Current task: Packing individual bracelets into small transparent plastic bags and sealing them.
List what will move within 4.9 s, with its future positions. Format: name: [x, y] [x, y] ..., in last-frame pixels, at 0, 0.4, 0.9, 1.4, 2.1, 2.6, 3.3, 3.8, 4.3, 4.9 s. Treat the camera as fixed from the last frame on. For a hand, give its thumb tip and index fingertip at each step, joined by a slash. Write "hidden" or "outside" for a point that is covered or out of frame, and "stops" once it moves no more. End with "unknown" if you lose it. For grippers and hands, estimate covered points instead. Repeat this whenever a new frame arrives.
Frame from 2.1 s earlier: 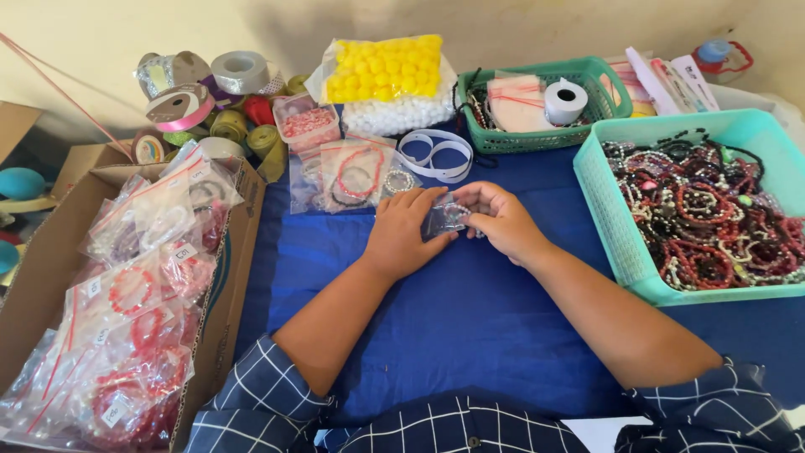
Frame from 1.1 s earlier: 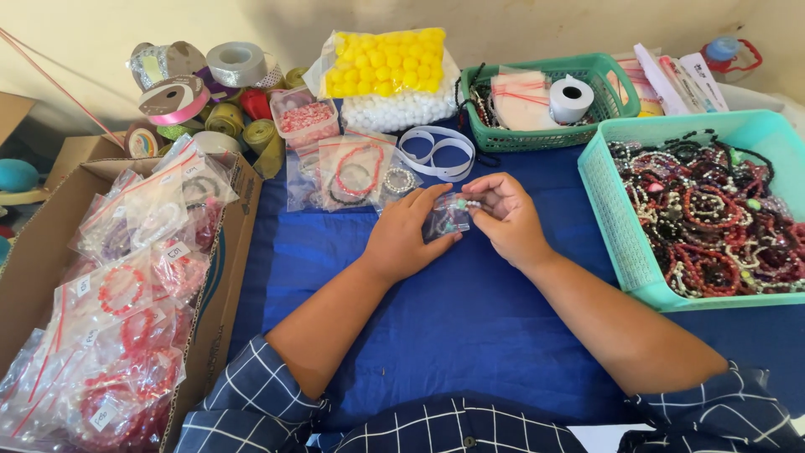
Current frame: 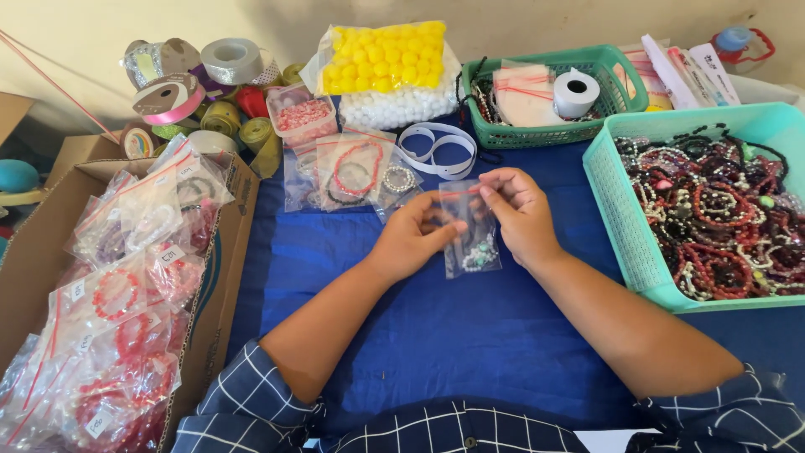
small clear zip bag with red seal: [469, 232] [461, 235] [464, 241] [467, 246] [456, 229] [454, 227] [402, 174] [335, 170] stops
white and mint beaded bracelet: [478, 255] [473, 262] [474, 265] [476, 270] [465, 254] [463, 251] [412, 195] [343, 183] stops
left hand: [461, 230]/[457, 200] [439, 203]/[438, 208] [443, 208]/[447, 210] [450, 213]/[451, 213] [432, 198]/[434, 200] [424, 192]/[433, 194] [408, 179]/[394, 147] [324, 154]/[294, 116] [339, 160]/[319, 117] [445, 229]/[450, 196]
right hand: [488, 188]/[485, 180] [477, 196]/[479, 179] [468, 210]/[476, 178] [463, 213]/[476, 177] [478, 194]/[503, 166] [484, 189]/[505, 169] [491, 186]/[503, 175] [488, 189]/[499, 175] [486, 187]/[498, 175] [474, 185]/[483, 166]

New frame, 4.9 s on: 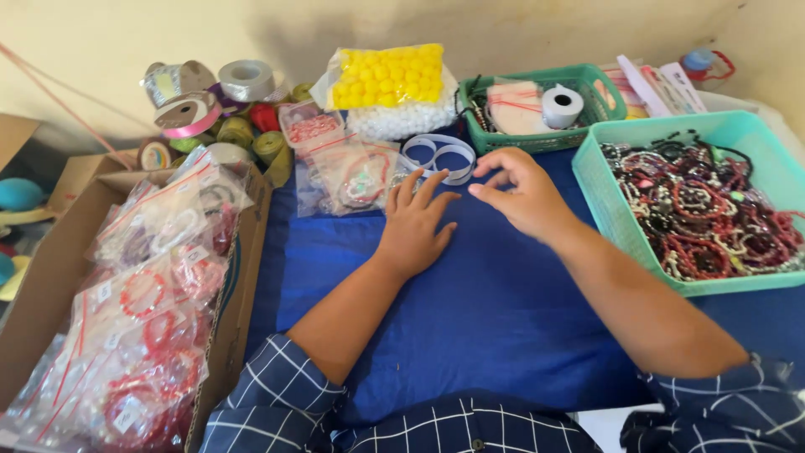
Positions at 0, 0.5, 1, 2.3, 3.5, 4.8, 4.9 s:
small clear zip bag with red seal: hidden hidden [511, 112] [510, 130] [473, 189] [463, 219] [466, 214]
left hand: [453, 228]/[457, 196] [447, 230]/[450, 202] [447, 233]/[452, 207] [451, 224]/[453, 203] [451, 224]/[447, 219] [449, 218]/[448, 211] [453, 218]/[448, 198]
right hand: [479, 185]/[486, 167] [530, 112]/[524, 103] [518, 123]/[524, 98] [502, 163]/[509, 160] [460, 223]/[456, 212] [475, 218]/[463, 214] [478, 212]/[469, 211]

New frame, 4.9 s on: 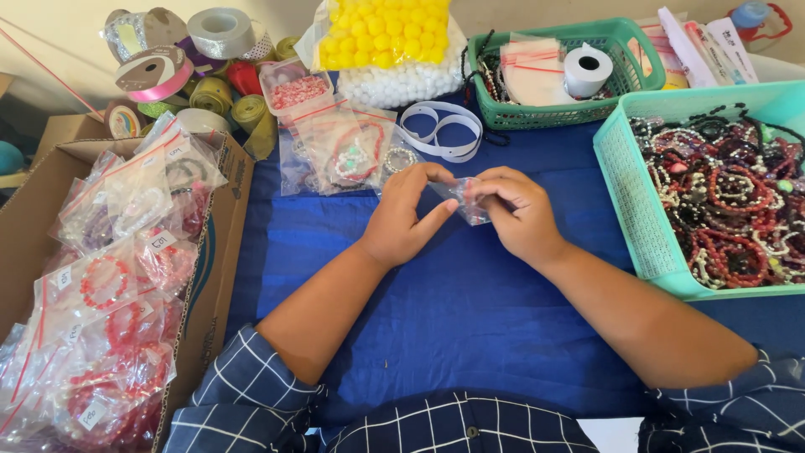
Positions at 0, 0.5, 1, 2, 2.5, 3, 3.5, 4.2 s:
small clear zip bag with red seal: [467, 200] [460, 183] [453, 182] [452, 203] [461, 197] [455, 198] stops
left hand: [452, 205]/[447, 182] [436, 184]/[433, 184] [424, 171]/[420, 187] [464, 222]/[461, 168] [466, 220]/[459, 171] [461, 218]/[458, 175] [457, 213]/[453, 172] [456, 211]/[452, 174]
right hand: [481, 197]/[471, 195] [495, 180]/[491, 183] [489, 185]/[487, 181] [466, 208]/[463, 202] [476, 200]/[477, 183] [616, 176]/[623, 159] [789, 218]/[789, 202] [796, 167]/[796, 180]

